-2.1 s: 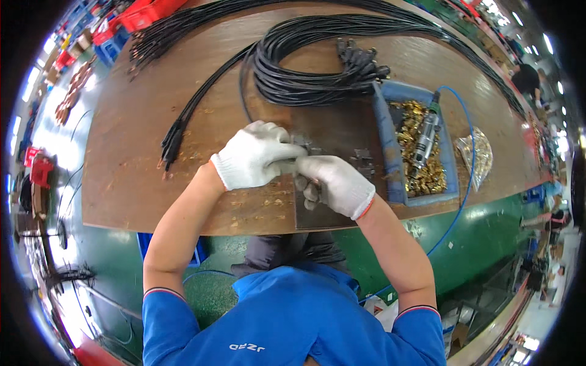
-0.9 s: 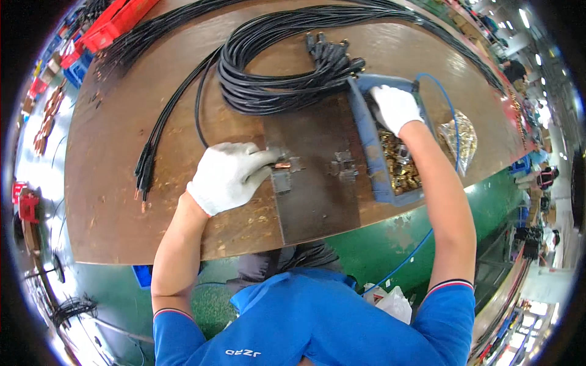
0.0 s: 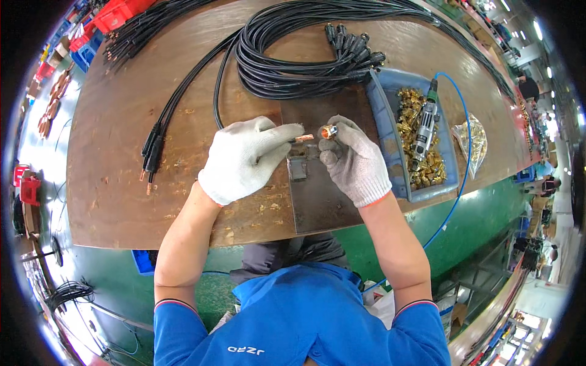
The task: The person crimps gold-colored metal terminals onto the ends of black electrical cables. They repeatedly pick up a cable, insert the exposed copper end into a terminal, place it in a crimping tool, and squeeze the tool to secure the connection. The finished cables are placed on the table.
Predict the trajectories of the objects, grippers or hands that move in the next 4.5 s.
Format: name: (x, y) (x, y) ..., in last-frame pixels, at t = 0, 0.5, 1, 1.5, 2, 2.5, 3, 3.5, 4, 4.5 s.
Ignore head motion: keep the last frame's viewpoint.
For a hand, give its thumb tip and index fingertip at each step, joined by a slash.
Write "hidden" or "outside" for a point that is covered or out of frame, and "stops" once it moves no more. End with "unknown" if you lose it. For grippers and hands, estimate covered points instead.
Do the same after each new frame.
black cable with rubber sleeve: (217, 101) (216, 102) (213, 104) (210, 109) (213, 112) (215, 114) (215, 112) (214, 109) stops
gold metal terminal: (328, 133) (320, 133) (318, 138) (301, 145) (295, 150) (294, 151) (303, 151) stops
pneumatic screwdriver with blue hose: (425, 126) (425, 126) (425, 126) (425, 126) (425, 126) (425, 126) (426, 119) (458, 135) (352, 115) (327, 112)
left hand: (281, 148)/(296, 131) (281, 146)/(297, 128) (283, 147)/(296, 131) (280, 151)/(283, 142) (280, 159)/(280, 151) (282, 158)/(283, 150) (283, 158)/(284, 149) (283, 154)/(283, 147) (281, 154)/(282, 146) (282, 154)/(279, 150)
right hand: (345, 126)/(333, 120) (334, 130)/(326, 125) (333, 134)/(327, 128) (308, 145)/(308, 139) (304, 151)/(302, 142) (304, 154)/(302, 146) (417, 119)/(434, 103) (459, 120)/(454, 111) (351, 100)/(348, 74) (297, 138)/(290, 108)

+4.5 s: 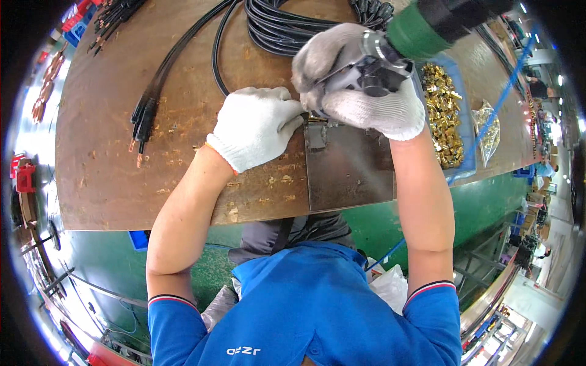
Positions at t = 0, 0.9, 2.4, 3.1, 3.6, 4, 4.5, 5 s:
black cable with rubber sleeve: (215, 62) (212, 64) (223, 67) (241, 41) (257, 31) (247, 35) (244, 38) (233, 51)
gold metal terminal: (316, 117) (313, 116) (316, 127) (329, 109) (333, 102) (323, 110) (319, 109) (316, 115)
pneumatic screwdriver with blue hose: (375, 69) (434, 77) (454, 115) stops
left hand: (296, 119)/(292, 114) (291, 118)/(291, 112) (303, 123)/(306, 111) (273, 123)/(291, 89) (277, 120)/(292, 87) (270, 129)/(273, 81) (282, 125)/(292, 95) (286, 130)/(296, 101)
right hand: (323, 99)/(319, 62) (445, 51)/(428, 34) (320, 135)/(320, 123) (336, 120)/(337, 105) (340, 115)/(346, 97) (334, 124)/(335, 107) (330, 122)/(329, 109) (327, 119)/(330, 111)

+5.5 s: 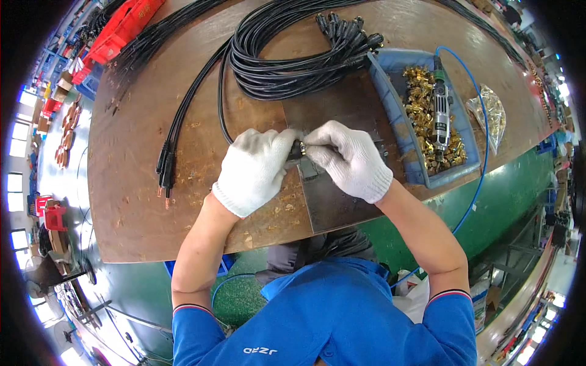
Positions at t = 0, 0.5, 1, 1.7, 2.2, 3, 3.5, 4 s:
black cable with rubber sleeve: (221, 110) (248, 87) (246, 56) (255, 58) (240, 50) (240, 101) (319, 88) (319, 88)
black cable with rubber sleeve: (180, 112) (180, 112) (180, 112) (180, 112) (180, 112) (180, 112) (180, 112) (196, 118)
gold metal terminal: (303, 148) hidden hidden hidden hidden (275, 164) hidden hidden
left hand: (277, 166)/(294, 130) (263, 115)/(262, 114) (306, 58)/(308, 84) (295, 78)/(308, 77) (286, 75)/(295, 71) (246, 120)/(282, 119) (190, 166)/(174, 157) (201, 184)/(184, 165)
right hand: (310, 147)/(311, 141) (320, 82)/(310, 89) (325, 55)/(301, 66) (300, 71)/(286, 75) (289, 68)/(278, 74) (274, 179)/(276, 143) (347, 85)/(338, 77) (307, 175)/(304, 160)

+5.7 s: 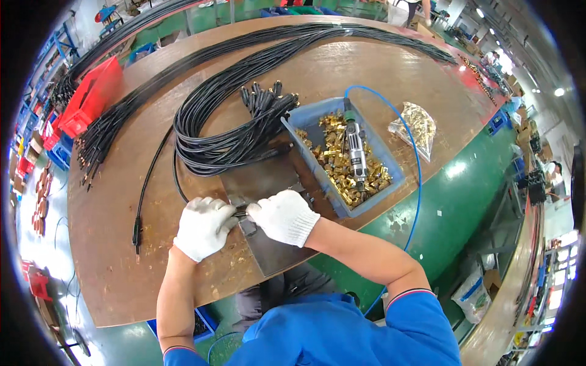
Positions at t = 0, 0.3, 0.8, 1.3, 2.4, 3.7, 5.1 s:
black cable with rubber sleeve: (176, 174) (171, 177) (169, 184) (173, 185) (174, 190) (182, 194) (181, 189)
gold metal terminal: hidden hidden hidden (265, 188) (252, 197) (246, 210) (248, 208)
pneumatic screwdriver with blue hose: (354, 146) (354, 146) (354, 146) (354, 146) (354, 146) (354, 146) (395, 128)
left hand: (233, 222)/(230, 215) (226, 219)/(226, 212) (225, 220)/(229, 206) (224, 219)/(235, 197) (224, 217)/(235, 197) (231, 225)/(234, 215) (233, 219)/(234, 211)
right hand: (256, 218)/(259, 215) (324, 143)/(321, 137) (329, 128)/(328, 125) (276, 178)/(269, 176) (258, 195)/(252, 189) (251, 209)/(249, 200) (394, 105)/(390, 101)

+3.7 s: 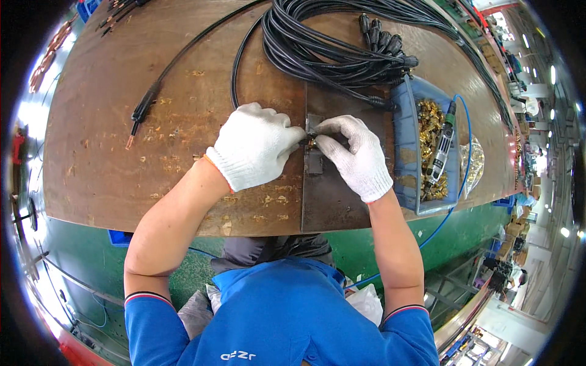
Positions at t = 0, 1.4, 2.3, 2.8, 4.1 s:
gold metal terminal: (312, 140) (315, 139) (319, 141) (318, 144) (328, 136)
pneumatic screwdriver with blue hose: (443, 146) (481, 163) (396, 111) (385, 109) (447, 130)
left hand: (283, 147)/(292, 137) (291, 142)/(295, 133) (293, 143)/(297, 134) (292, 143)/(295, 134) (296, 138)/(305, 126)
right hand: (321, 142)/(321, 131) (504, 153)/(501, 146) (375, 111)/(379, 79) (329, 112)/(347, 95) (434, 115)/(445, 106)

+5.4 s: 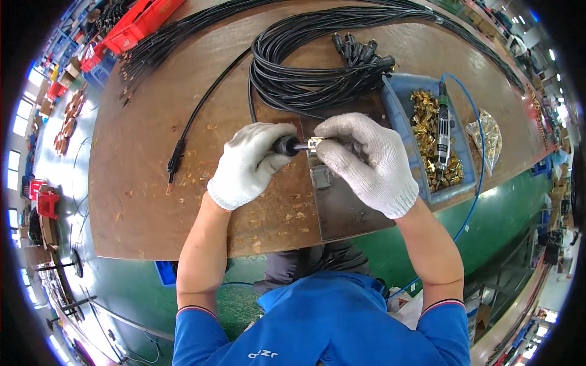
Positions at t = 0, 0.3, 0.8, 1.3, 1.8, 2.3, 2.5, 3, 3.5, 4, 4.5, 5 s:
black cable with rubber sleeve: (251, 99) (253, 98) (252, 101) (253, 101) (250, 106) (249, 94) (268, 78) (223, 65) (283, 61) (288, 80) (240, 87) (260, 100)
gold metal terminal: (314, 144) (311, 144) (306, 151) (307, 152) (308, 155) (301, 143) (298, 138) (292, 128) (294, 134) (295, 138) (296, 142) (280, 173)
left hand: (281, 159)/(288, 129) (280, 160)/(283, 132) (281, 164)/(281, 131) (285, 167)/(286, 139) (297, 174)/(297, 146) (284, 153)/(298, 112) (301, 132)/(314, 89) (252, 60)/(274, 64) (316, 85)/(318, 88) (316, 102)/(327, 104) (247, 104)/(277, 117) (252, 122)/(293, 126)
right hand: (320, 149)/(320, 135) (317, 151)/(321, 138) (314, 162)/(316, 149) (315, 163)/(319, 150) (319, 162)/(319, 153) (305, 143)/(305, 128) (312, 117)/(310, 117) (312, 102)/(310, 103) (307, 75)/(293, 98) (310, 97)/(298, 103) (335, 129)/(334, 111) (278, 188)/(281, 152)

